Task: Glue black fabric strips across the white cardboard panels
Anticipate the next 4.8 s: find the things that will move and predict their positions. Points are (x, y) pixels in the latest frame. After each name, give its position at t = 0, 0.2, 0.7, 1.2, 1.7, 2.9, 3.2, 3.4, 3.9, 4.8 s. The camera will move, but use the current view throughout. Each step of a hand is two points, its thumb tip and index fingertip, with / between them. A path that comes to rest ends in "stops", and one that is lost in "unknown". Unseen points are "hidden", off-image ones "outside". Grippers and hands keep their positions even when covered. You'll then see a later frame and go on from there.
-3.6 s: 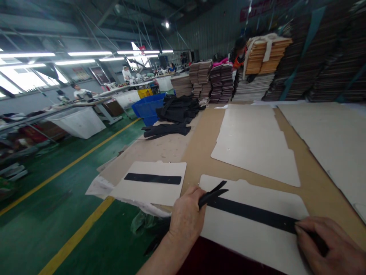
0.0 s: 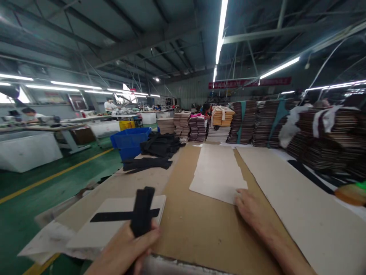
bundle of black fabric strips: (141, 225) (180, 215) (190, 220) (187, 271) outside outside outside outside (172, 235) (180, 235)
white cardboard panel: (218, 183) (220, 186) (223, 204) (226, 245) stops
black fabric strip: hidden hidden hidden hidden hidden outside outside outside (224, 244) (224, 235)
left hand: (159, 228)/(154, 234) (197, 193)/(194, 194) (198, 221)/(202, 213) outside outside outside outside outside (187, 242)/(179, 240) (187, 232)/(183, 226)
right hand: (238, 196)/(236, 192) (245, 198)/(246, 196) (253, 224)/(247, 217) outside outside/(223, 246) outside outside outside (266, 246)/(266, 246) (258, 235)/(259, 237)

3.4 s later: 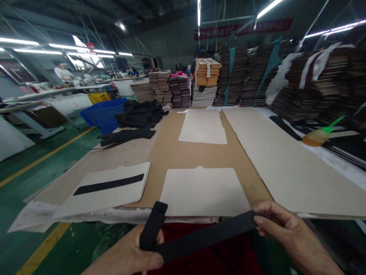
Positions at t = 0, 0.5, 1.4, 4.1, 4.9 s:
bundle of black fabric strips: (152, 231) (153, 194) (162, 192) (166, 200) (160, 211)
black fabric strip: (206, 236) (201, 194) (202, 188) (208, 190) (204, 192)
left hand: (165, 260)/(160, 252) (168, 196)/(162, 196) (169, 189)/(166, 185) (163, 197)/(173, 185) (168, 212)/(179, 194)
right hand: (254, 217)/(251, 216) (236, 187)/(237, 188) (232, 181)/(233, 182) (232, 187)/(233, 186) (236, 205)/(225, 193)

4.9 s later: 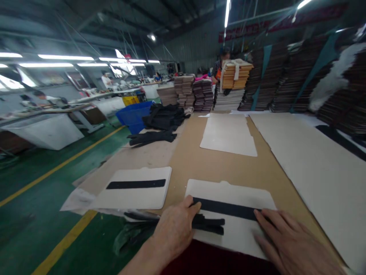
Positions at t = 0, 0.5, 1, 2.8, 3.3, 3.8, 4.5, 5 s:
bundle of black fabric strips: (180, 222) (173, 239) (34, 269) hidden (156, 206) (197, 155) (181, 226) (204, 262)
white cardboard panel: (230, 214) (228, 221) (144, 183) (133, 183) stops
black fabric strip: (229, 209) (230, 215) (152, 170) (133, 179) stops
white cardboard panel: (229, 140) (229, 140) (229, 140) (229, 140) (229, 140) (228, 139) (232, 215) (230, 214)
left hand: (189, 224)/(201, 206) (182, 244)/(194, 230) (58, 247)/(90, 207) unknown

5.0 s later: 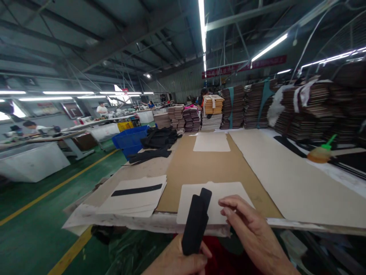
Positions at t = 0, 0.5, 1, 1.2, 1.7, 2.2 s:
bundle of black fabric strips: (194, 228) (202, 223) (203, 220) (190, 218) (169, 207) (175, 192)
black fabric strip: hidden hidden (215, 211) (216, 214) (210, 219) (211, 198)
left hand: (209, 260)/(208, 258) (216, 253)/(216, 256) (210, 242)/(213, 245) (193, 232)/(202, 242) (181, 225)/(178, 228) (186, 197)/(180, 200)
right hand: (227, 209)/(220, 208) (216, 206)/(208, 193) (227, 198)/(224, 200) (242, 191)/(237, 197) (242, 210)/(240, 202) (240, 194)/(242, 194)

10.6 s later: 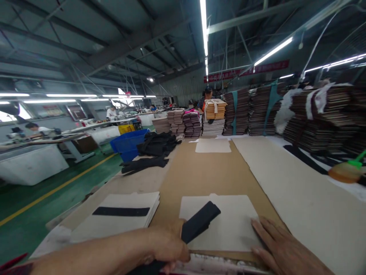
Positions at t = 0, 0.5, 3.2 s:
bundle of black fabric strips: (186, 233) (192, 246) (165, 225)
left hand: (187, 258)/(192, 241) outside (182, 236)/(174, 238)
right hand: (258, 248)/(250, 224) (238, 247)/(230, 254) (266, 257)/(267, 252)

